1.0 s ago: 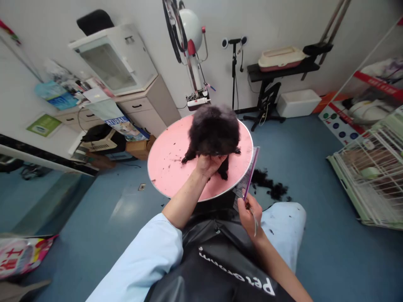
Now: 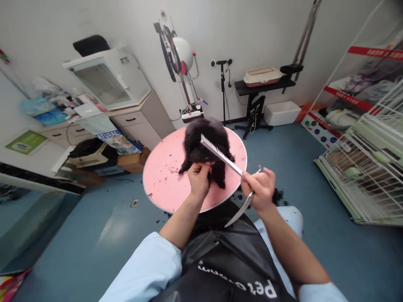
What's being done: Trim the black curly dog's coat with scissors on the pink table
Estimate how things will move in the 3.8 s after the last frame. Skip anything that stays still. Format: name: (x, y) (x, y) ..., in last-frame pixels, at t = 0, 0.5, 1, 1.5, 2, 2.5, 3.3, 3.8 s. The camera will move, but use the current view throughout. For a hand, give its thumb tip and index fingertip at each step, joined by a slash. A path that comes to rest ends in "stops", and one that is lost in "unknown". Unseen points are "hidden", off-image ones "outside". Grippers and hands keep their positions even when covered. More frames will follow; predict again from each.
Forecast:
silver curved grooming scissors: (246, 202) (256, 134) (246, 120) (243, 183) (251, 182) (252, 132) (244, 121) hidden
purple grooming comb: (224, 158) (221, 109) (197, 118) (207, 144) (239, 139) (232, 93) (215, 119) hidden
black curly dog: (207, 148) (201, 144) (200, 146) (200, 140) (203, 139) (201, 143) (196, 143) (201, 141)
left hand: (207, 161)/(206, 168) (203, 163)/(204, 172) (202, 163)/(204, 172) (202, 157)/(204, 166) (207, 157)/(208, 165) (204, 161)/(205, 169) stops
right hand: (244, 179)/(241, 175) (250, 116)/(246, 116) (223, 102)/(228, 111) (237, 149)/(230, 147) (249, 167)/(244, 161) (245, 121)/(241, 120) (229, 131)/(227, 137) unknown

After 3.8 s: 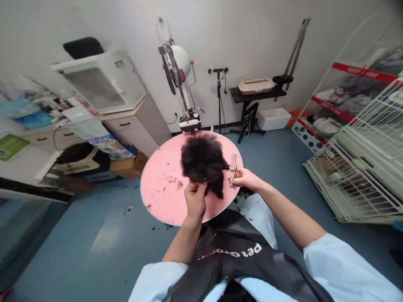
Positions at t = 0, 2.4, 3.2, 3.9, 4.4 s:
silver curved grooming scissors: hidden (229, 154) (233, 156) (226, 174) (225, 169)

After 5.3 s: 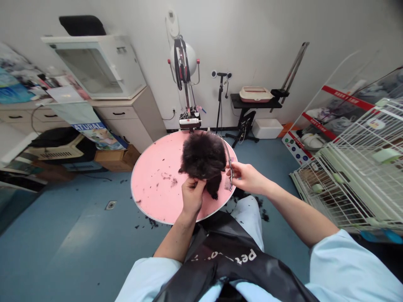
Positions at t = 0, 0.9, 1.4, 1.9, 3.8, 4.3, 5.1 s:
silver curved grooming scissors: hidden (233, 172) (236, 170) (251, 156) (234, 214) (226, 191) (226, 190)
left hand: (205, 177)/(203, 185) (209, 177)/(206, 185) (210, 178)/(208, 185) (218, 171)/(219, 179) (220, 167)/(220, 168) (218, 164)/(221, 169) (217, 166)/(219, 169)

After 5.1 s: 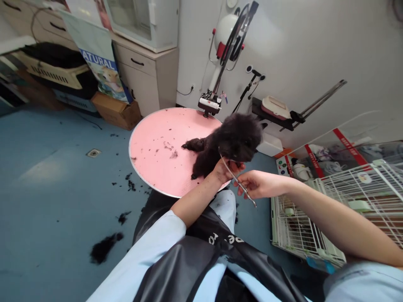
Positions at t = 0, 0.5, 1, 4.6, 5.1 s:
black curly dog: (228, 143) (222, 142) (219, 143) (248, 150) (249, 148)
left hand: (234, 154)/(235, 158) (216, 160)/(213, 163) (202, 146)/(199, 151) (235, 148)/(232, 156) (234, 149)/(231, 157)
right hand: (249, 198)/(235, 192) (227, 181)/(229, 185) unknown

